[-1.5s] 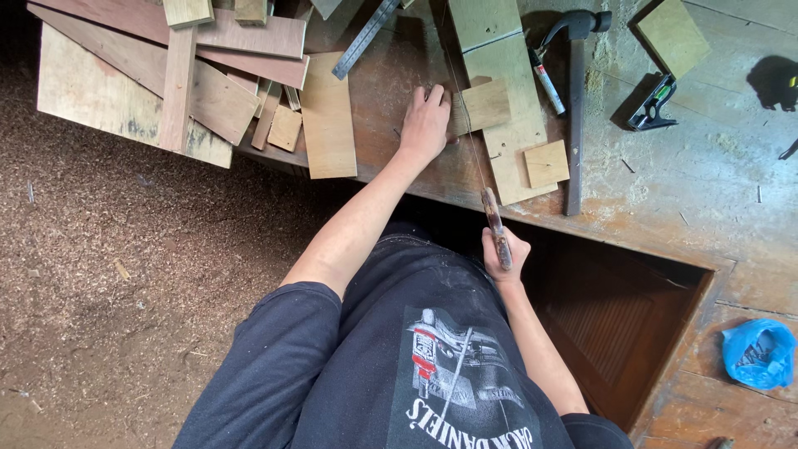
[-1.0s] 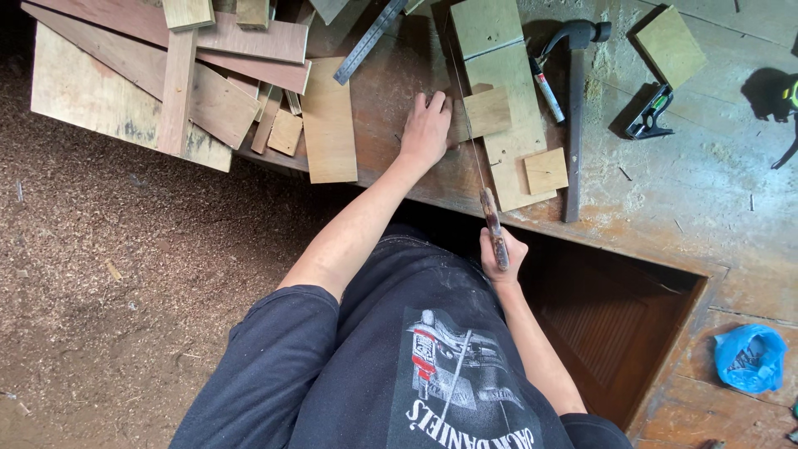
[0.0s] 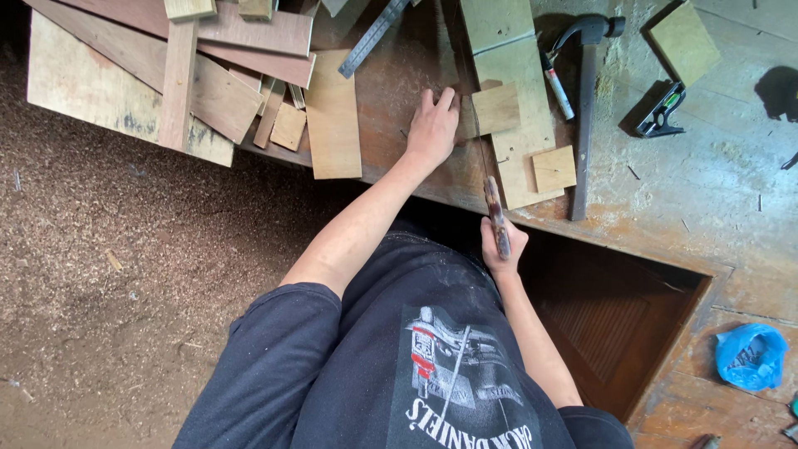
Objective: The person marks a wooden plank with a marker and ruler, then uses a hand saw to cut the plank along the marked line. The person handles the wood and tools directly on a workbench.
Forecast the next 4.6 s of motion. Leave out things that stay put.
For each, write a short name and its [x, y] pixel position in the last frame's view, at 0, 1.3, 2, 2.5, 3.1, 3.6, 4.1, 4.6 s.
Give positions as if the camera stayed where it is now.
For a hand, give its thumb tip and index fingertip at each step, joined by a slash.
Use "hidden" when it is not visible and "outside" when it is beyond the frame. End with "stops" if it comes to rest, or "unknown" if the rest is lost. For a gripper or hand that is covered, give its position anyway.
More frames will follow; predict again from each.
hand saw with wooden handle: [484, 156] [483, 140] [486, 187] [488, 188] [493, 186] [490, 175] [490, 164] [492, 156]
right hand: [485, 219]/[489, 214] [482, 204]/[486, 212] [483, 245]/[488, 249] [485, 246]/[489, 251] [489, 244]/[494, 252] [485, 235]/[490, 242] [485, 229]/[490, 236] [486, 225]/[491, 234]

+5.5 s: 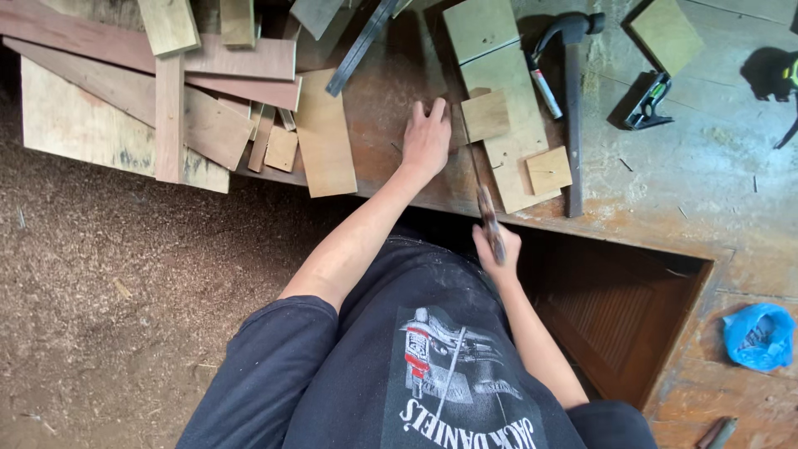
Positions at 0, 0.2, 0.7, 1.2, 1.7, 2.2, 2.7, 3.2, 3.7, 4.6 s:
hand saw with wooden handle: [476, 166] [479, 180] [476, 186] [479, 188] [478, 193] [476, 163] [480, 161] [477, 146] [478, 151] [473, 136]
left hand: [438, 137]/[443, 117] [438, 144]/[443, 120] [439, 140]/[442, 122] [439, 136]/[444, 117] [443, 134]/[444, 117] [452, 159]/[448, 107] [443, 93]/[427, 78] [432, 98]/[419, 60] [431, 102]/[424, 63] [432, 101]/[432, 68]
right hand: [476, 228]/[482, 235] [478, 239]/[485, 248] [474, 242]/[479, 250] [475, 245]/[481, 253] [474, 250]/[479, 253] [472, 227]/[480, 237] [478, 227]/[486, 237] [475, 213]/[482, 220] [476, 218]/[484, 226] [468, 205]/[476, 216]

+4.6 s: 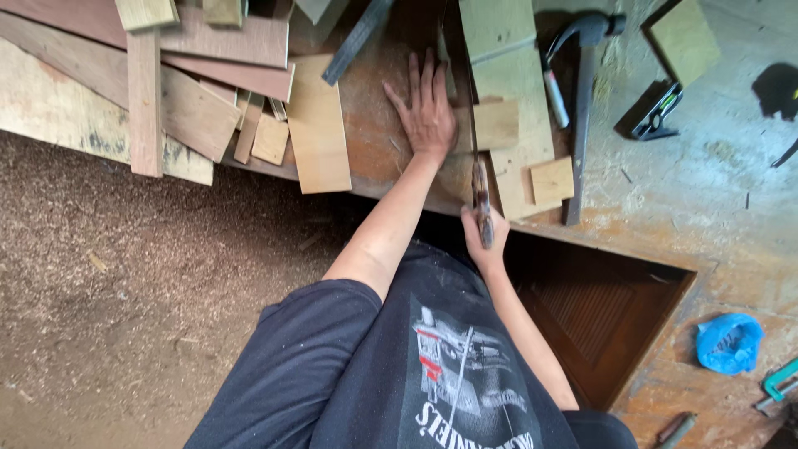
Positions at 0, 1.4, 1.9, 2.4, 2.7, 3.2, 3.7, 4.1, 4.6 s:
hand saw with wooden handle: [475, 137] [458, 126] [438, 122] [437, 115] [442, 129] [441, 124] [444, 134] stops
small rectangular wooden plank with a marked line: [480, 127] [443, 102] [434, 96] [439, 93] [439, 91] [441, 86] [442, 90] stops
left hand: [435, 96]/[439, 61] [426, 111]/[427, 98] [416, 115]/[413, 102] [405, 110]/[416, 92] [405, 110]/[415, 92] [407, 107]/[418, 90] [406, 105]/[419, 88] [408, 106]/[423, 93] [411, 107]/[426, 94]
right hand: [464, 207]/[472, 219] [462, 210]/[464, 219] [450, 203]/[454, 203] [448, 195]/[452, 201] [454, 207]/[458, 212] [453, 204]/[459, 212] [453, 213]/[459, 220] [456, 219]/[462, 221] [449, 216]/[455, 221]

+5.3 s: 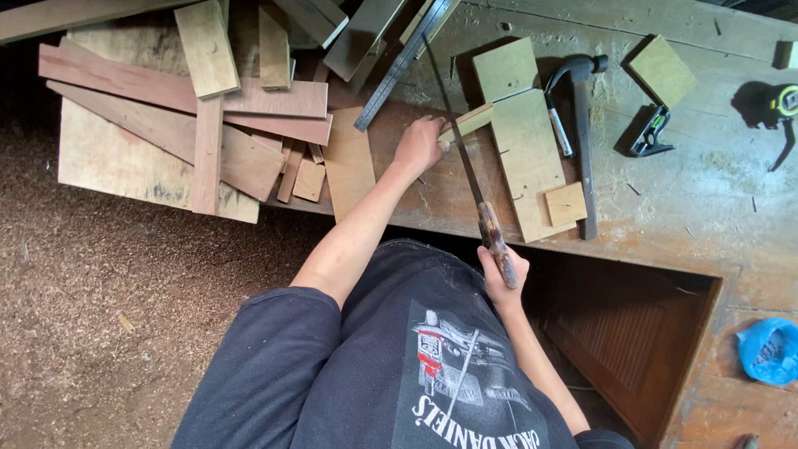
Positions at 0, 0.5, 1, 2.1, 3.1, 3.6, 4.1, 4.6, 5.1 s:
hand saw with wooden handle: [471, 175] [475, 179] [477, 176] [474, 176] [492, 193] [606, 244] [730, 333] outside outside
small rectangular wooden plank with a marked line: [460, 127] [462, 129] [463, 127] [464, 126] [485, 130] [583, 213] [730, 295] [742, 354] [766, 372]
left hand: [446, 141]/[445, 116] [439, 145]/[442, 126] [433, 138]/[438, 129] [428, 142]/[436, 123] [463, 145]/[470, 126] [590, 218]/[594, 194] [713, 296]/[725, 285] [714, 343]/[751, 350] [773, 374]/[791, 368]
right hand: [481, 247]/[486, 256] [484, 251]/[488, 262] [484, 251]/[487, 258] [483, 249]/[485, 254] [491, 266]/[491, 270] [566, 333]/[562, 340] [672, 391]/[668, 396] [720, 371]/[741, 382] [743, 377]/[758, 385]

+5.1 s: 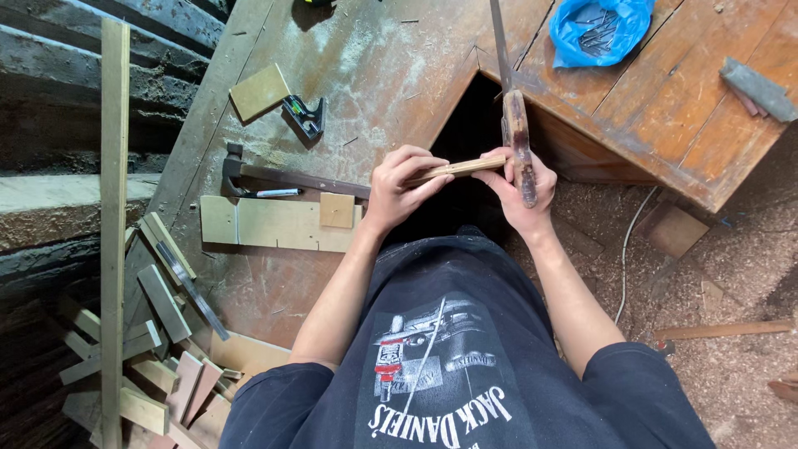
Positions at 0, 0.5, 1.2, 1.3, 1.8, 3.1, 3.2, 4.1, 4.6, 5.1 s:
hand saw with wooden handle: [506, 69] [536, 59] [484, 64] [470, 71] [359, 129] [282, 297] [281, 298] [288, 292] [279, 290] [276, 291]
small rectangular wooden plank with a marked line: [458, 168] [473, 168] [448, 177] [441, 182] [368, 226] [272, 292] [269, 293] [266, 290] [253, 287] [251, 290]
left hand: [446, 178]/[441, 162] [460, 156]/[457, 138] [434, 157]/[429, 156] [424, 167]/[422, 163] [359, 235]/[344, 226] [291, 313]/[254, 295] [289, 313]/[252, 297] [286, 312]/[250, 295] [272, 307]/[235, 293] [280, 313]/[230, 296]
right hand: [477, 175]/[490, 163] [505, 164]/[529, 172] [473, 170]/[497, 172] [465, 177]/[484, 172] [390, 214]/[398, 200] [326, 327]/[332, 326] [324, 326]/[331, 325] [331, 326]/[339, 327] [325, 323]/[332, 324] [322, 322]/[329, 324]

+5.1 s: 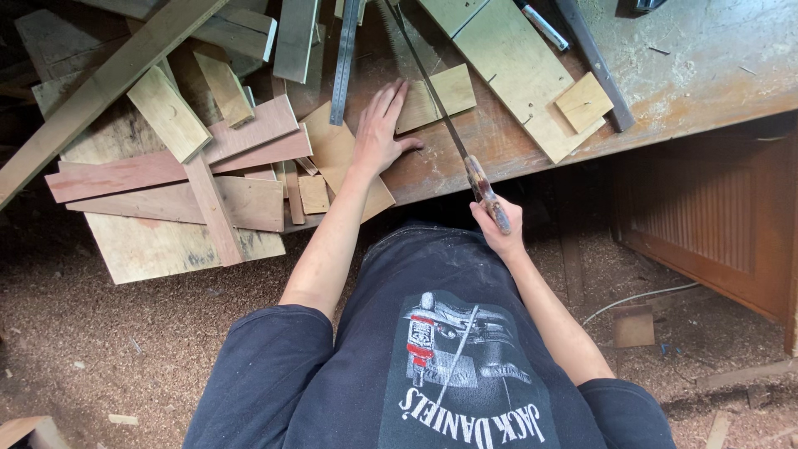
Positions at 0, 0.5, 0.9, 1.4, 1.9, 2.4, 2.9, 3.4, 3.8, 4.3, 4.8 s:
left hand: [423, 151]/[403, 82] [425, 136]/[402, 89] stops

